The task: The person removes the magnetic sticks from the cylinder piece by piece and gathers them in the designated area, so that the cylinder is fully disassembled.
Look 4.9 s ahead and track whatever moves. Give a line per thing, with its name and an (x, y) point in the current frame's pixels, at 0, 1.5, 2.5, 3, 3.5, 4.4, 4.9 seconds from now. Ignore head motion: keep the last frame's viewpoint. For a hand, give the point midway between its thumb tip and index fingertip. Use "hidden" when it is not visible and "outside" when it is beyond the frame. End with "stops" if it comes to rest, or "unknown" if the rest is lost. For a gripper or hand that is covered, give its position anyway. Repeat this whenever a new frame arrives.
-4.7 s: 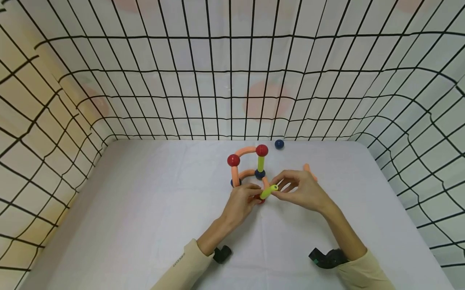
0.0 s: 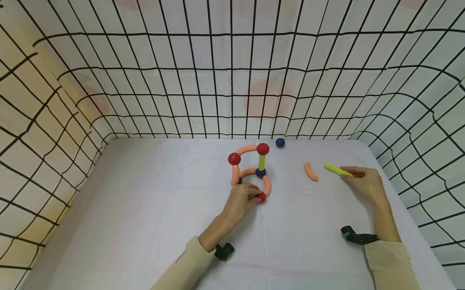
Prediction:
curved peach magnetic stick: (235, 174) (235, 175) (251, 183) (255, 183) (260, 183) (261, 181) (268, 176)
left hand: (265, 194) (243, 177) (246, 186) (249, 186) (249, 187) (257, 177) (254, 176)
right hand: (344, 171) (265, 194) (275, 188) (275, 185) (279, 175) (264, 183) (272, 178)

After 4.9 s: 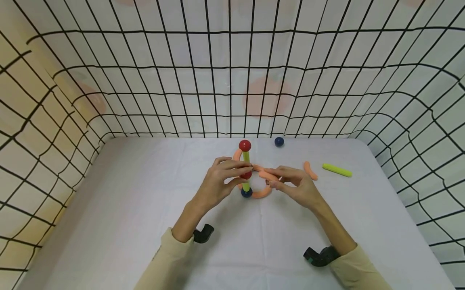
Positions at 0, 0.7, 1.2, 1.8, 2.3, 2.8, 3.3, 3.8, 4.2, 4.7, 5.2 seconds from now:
curved peach magnetic stick: (267, 176) (304, 157) (300, 168) stops
right hand: (272, 178) (307, 156) (304, 167) (303, 168) (302, 167) (302, 165) (291, 164) (270, 173) (252, 190) stops

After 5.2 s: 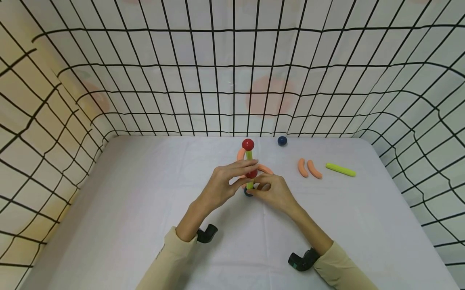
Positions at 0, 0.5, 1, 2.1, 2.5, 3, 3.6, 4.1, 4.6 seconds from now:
left hand: (258, 174) (255, 172) (242, 158) (250, 156) (248, 173) (247, 179) (247, 181) (250, 186) (246, 166)
right hand: (251, 188) (252, 188) (253, 187) (254, 189) (253, 189) (257, 192) (263, 193) (268, 190) (280, 167)

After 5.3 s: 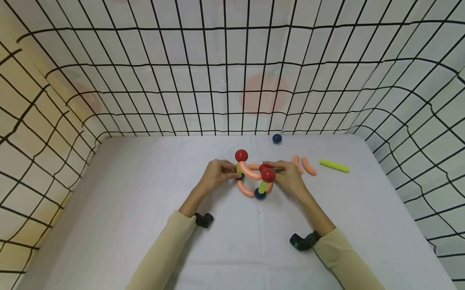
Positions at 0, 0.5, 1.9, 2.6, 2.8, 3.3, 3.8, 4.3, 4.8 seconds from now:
left hand: (243, 172) (239, 179) (241, 171) (249, 170) (256, 177) (259, 177) (259, 178) (258, 180) (255, 181)

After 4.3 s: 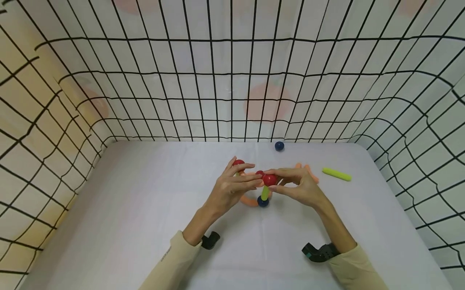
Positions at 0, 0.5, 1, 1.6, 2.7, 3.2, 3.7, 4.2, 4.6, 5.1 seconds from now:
left hand: (261, 185) (259, 187) (257, 182) (252, 174) (248, 170) (247, 169) (248, 169) (247, 168) (246, 169) (238, 184)
right hand: (271, 181) (272, 183) (271, 180) (271, 180) (273, 180) (275, 179) (276, 179) (273, 190) (267, 195) (270, 199)

